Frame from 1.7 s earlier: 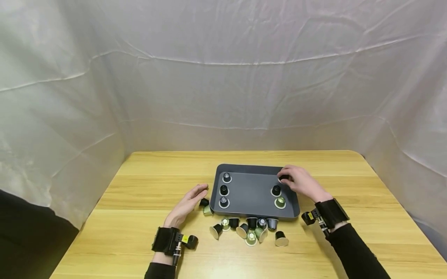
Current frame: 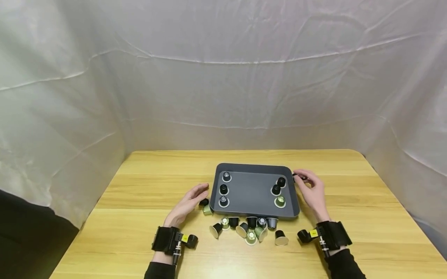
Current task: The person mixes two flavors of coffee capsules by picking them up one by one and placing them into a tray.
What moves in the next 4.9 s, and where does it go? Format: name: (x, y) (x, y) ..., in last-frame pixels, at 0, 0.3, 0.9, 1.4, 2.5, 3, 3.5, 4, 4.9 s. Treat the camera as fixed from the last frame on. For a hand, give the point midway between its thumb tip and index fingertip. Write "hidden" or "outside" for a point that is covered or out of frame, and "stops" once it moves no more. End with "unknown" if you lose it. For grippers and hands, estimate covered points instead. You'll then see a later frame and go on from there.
right hand: (293, 174) (302, 177) (301, 179) (300, 180) (298, 181) (298, 182) (297, 182) stops

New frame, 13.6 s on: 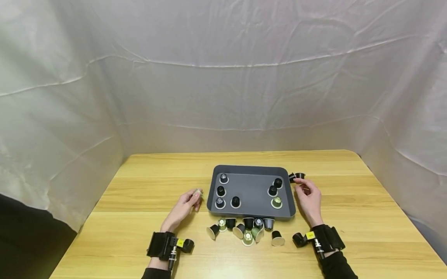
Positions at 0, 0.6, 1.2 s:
green coffee capsule: (199, 192) (196, 185) (205, 176)
left hand: (200, 195) (198, 187) (206, 177)

